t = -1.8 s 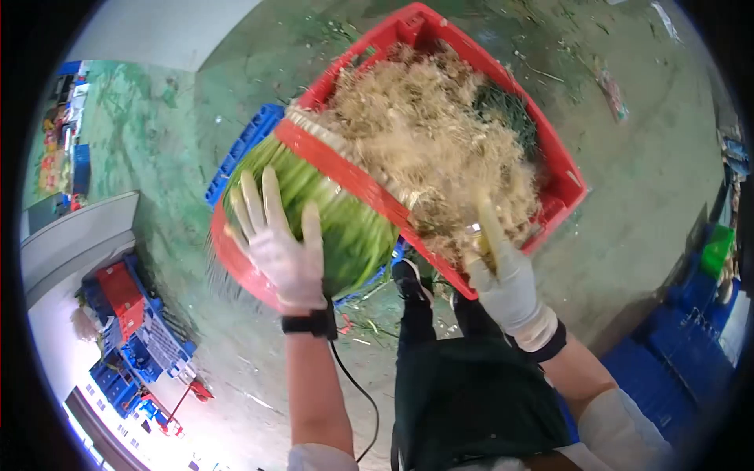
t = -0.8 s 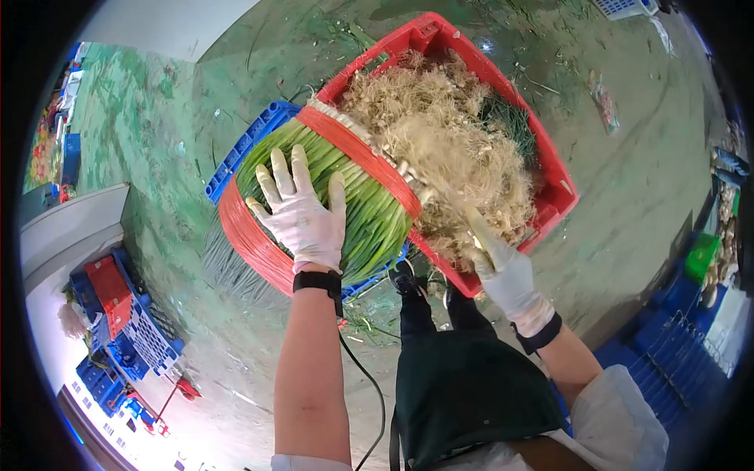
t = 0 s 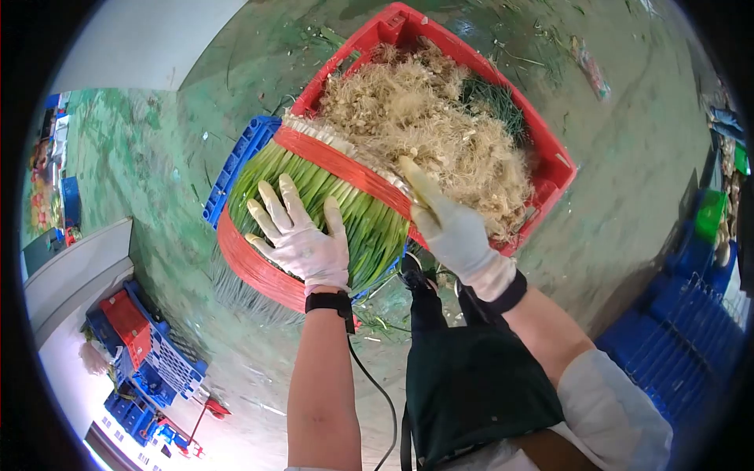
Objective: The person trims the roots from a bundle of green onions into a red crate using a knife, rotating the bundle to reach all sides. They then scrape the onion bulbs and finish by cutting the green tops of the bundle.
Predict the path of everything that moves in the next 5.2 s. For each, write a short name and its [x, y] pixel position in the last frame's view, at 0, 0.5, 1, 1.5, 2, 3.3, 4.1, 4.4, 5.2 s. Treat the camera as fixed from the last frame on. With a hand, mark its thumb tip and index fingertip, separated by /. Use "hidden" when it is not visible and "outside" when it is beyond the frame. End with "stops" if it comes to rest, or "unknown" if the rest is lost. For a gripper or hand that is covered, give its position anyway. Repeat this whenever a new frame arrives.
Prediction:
bundle of green onions with red straps: [316, 214] [318, 214] [325, 217] [331, 219] [334, 214] [335, 216] [341, 219] [345, 223] [333, 218]
knife with brass-collared handle: [408, 186] [408, 193] [385, 182] [492, 231] [474, 218] [398, 180] [444, 213] [499, 229] [476, 219]
left hand: [324, 198]/[282, 175] [326, 198]/[284, 175] [331, 200]/[287, 178] [333, 203]/[292, 180] [344, 215]/[298, 190] [340, 212]/[299, 186] [339, 211]/[301, 186] [341, 210]/[302, 188] [356, 223]/[308, 200]
right hand: [413, 209]/[410, 165] [411, 215]/[415, 174] [390, 197]/[389, 164] [490, 249]/[482, 215] [478, 236]/[468, 199] [415, 202]/[403, 169] [454, 231]/[445, 200] [501, 247]/[503, 213] [490, 237]/[480, 211]

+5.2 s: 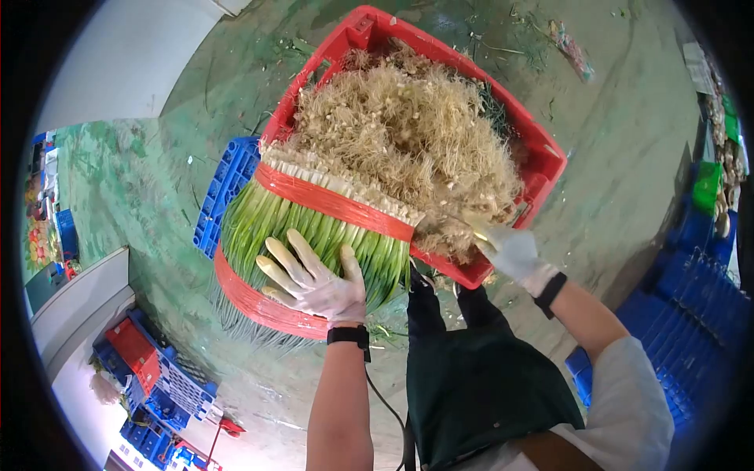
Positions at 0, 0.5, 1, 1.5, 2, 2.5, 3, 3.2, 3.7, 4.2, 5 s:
bundle of green onions with red straps: [316, 245] [305, 243] [309, 248] [346, 279] [347, 276] [356, 269] [352, 274] [348, 274] [340, 279] [341, 281] [353, 275]
knife with brass-collared handle: [467, 226] [436, 152] [424, 170] [492, 220] [426, 234] [435, 237] [376, 262] [368, 259] [396, 260] [393, 249] [437, 232]
left hand: [340, 246]/[287, 230] [333, 241]/[280, 224] [341, 243]/[288, 228] [419, 296]/[379, 298] [416, 294]/[375, 298] [348, 298]/[294, 285] [356, 281]/[306, 268] [362, 279]/[303, 266] [365, 278]/[308, 263] stops
right hand: [482, 243]/[470, 217] [456, 155]/[438, 151] [423, 186]/[419, 150] [498, 235]/[496, 209] [447, 260]/[431, 225] [458, 264]/[447, 229] [410, 294]/[391, 251] [403, 284]/[378, 239] [428, 284]/[411, 244] [419, 265]/[396, 233] [451, 252]/[439, 217]

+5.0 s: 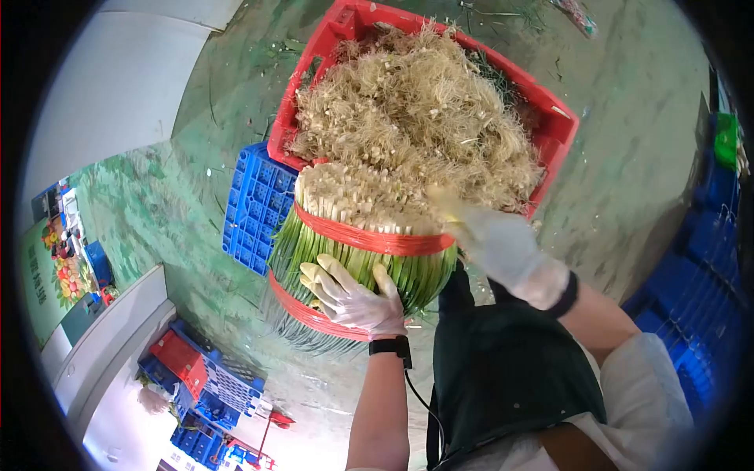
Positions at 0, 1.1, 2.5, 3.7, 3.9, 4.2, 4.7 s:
bundle of green onions with red straps: [360, 261] [357, 257] [288, 226] [263, 207] [261, 207] [266, 204] [274, 207]
knife with brass-collared handle: [438, 210] [396, 198] [445, 178] [394, 205] [315, 159] [327, 171] [343, 170]
left hand: [374, 262]/[321, 256] [371, 258]/[314, 250] [263, 223]/[212, 193] [252, 180]/[204, 177] [255, 182]/[206, 178] [256, 180]/[211, 175] [260, 183]/[213, 179]
right hand: [455, 228]/[438, 195] [420, 224]/[401, 185] [457, 213]/[456, 170] [402, 231]/[401, 190] [326, 181]/[318, 139] [346, 199]/[333, 162] [358, 198]/[350, 158]

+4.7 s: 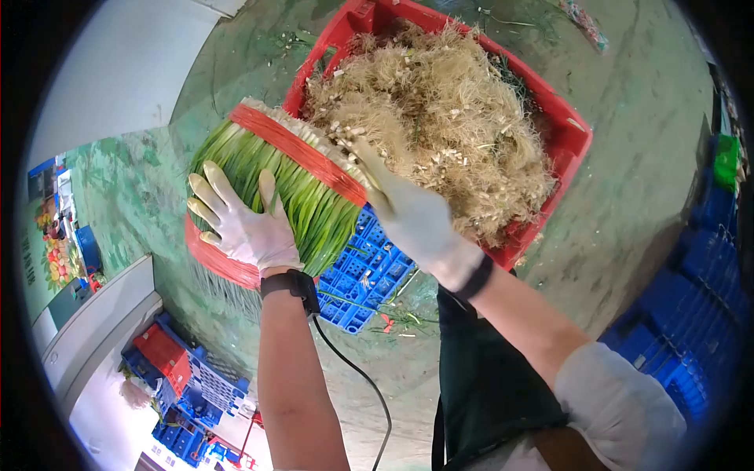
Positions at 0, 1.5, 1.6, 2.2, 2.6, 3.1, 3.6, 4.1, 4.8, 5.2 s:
bundle of green onions with red straps: [278, 198] [282, 176] [282, 176] [280, 176] [278, 180] [276, 183] [282, 184] [279, 184] [256, 186] [268, 180]
knife with brass-collared handle: [358, 162] [371, 164] [399, 192] [426, 192] [381, 191] [392, 193] [433, 230] [409, 181] [274, 120] [412, 176]
right hand: [373, 194]/[367, 150] [385, 179]/[375, 156] [413, 209]/[402, 179] [440, 208]/[428, 180] [380, 213]/[387, 177] [396, 217]/[396, 180] [462, 248]/[448, 221] [436, 182]/[433, 176] [287, 145]/[280, 108] [404, 186]/[403, 150]

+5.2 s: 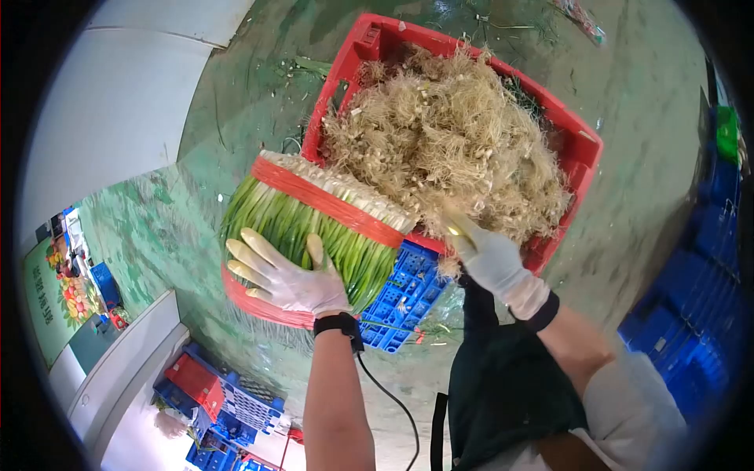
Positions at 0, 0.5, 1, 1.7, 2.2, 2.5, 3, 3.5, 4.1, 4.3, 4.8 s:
bundle of green onions with red straps: [311, 241] [322, 255] [336, 262] [379, 282] [386, 287] [385, 287] [392, 291] [384, 296] [376, 296] [378, 298] [390, 295]
knife with brass-collared handle: [448, 224] [449, 248] [482, 266] [500, 269] [502, 270] [488, 272] [441, 235] [453, 244] [464, 216] [459, 229] [471, 272]
left hand: [305, 225]/[245, 227] [310, 242]/[256, 234] [284, 250]/[247, 244] [379, 303]/[329, 312] [391, 308]/[342, 320] [403, 313]/[358, 327] [445, 323]/[395, 342] [444, 320]/[390, 343] [450, 317]/[388, 340] [453, 319]/[392, 342] [451, 319]/[395, 343]
right hand: [442, 235]/[437, 198] [462, 265]/[453, 235] [475, 284]/[483, 247] [498, 284]/[495, 254] [504, 282]/[508, 249] [494, 280]/[488, 252] [463, 251]/[450, 221] [470, 261]/[460, 231] [484, 231]/[459, 203] [476, 244]/[459, 206] [486, 290]/[478, 253]

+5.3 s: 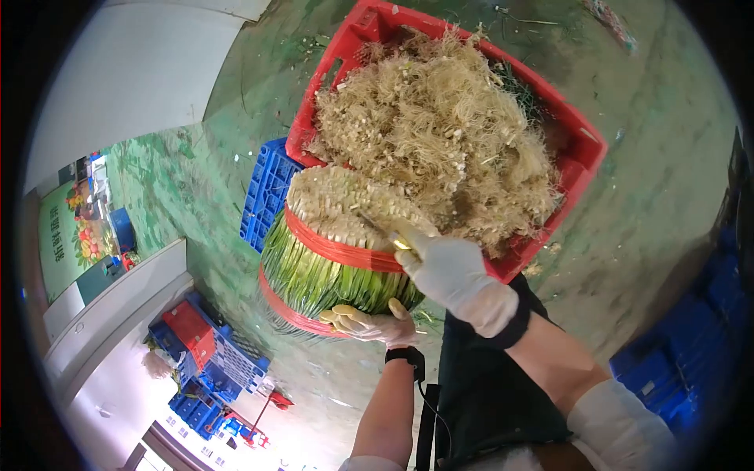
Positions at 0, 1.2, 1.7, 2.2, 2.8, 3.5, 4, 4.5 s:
bundle of green onions with red straps: [346, 259] [336, 260] [319, 279] [264, 315] [304, 282] [294, 288] [290, 295] [290, 295]
knife with brass-collared handle: [389, 235] [388, 248] [340, 283] [275, 331] [268, 306] [285, 306] [289, 319] [308, 347]
handful of green onion tips: hidden hidden hidden hidden [268, 324] [265, 318] [240, 333] [222, 368]
left hand: [394, 296]/[336, 309] [397, 292]/[343, 306] [389, 299]/[344, 294] [242, 333]/[226, 327] [269, 297]/[286, 292] [274, 300]/[291, 303] [248, 327]/[254, 318] [235, 328]/[230, 320]
right hand: [397, 256]/[399, 226] [393, 267]/[392, 236] [353, 318]/[355, 287] [284, 353]/[279, 326] [277, 319]/[267, 302] [285, 314]/[285, 297] [298, 336]/[291, 319] [309, 356]/[307, 338]

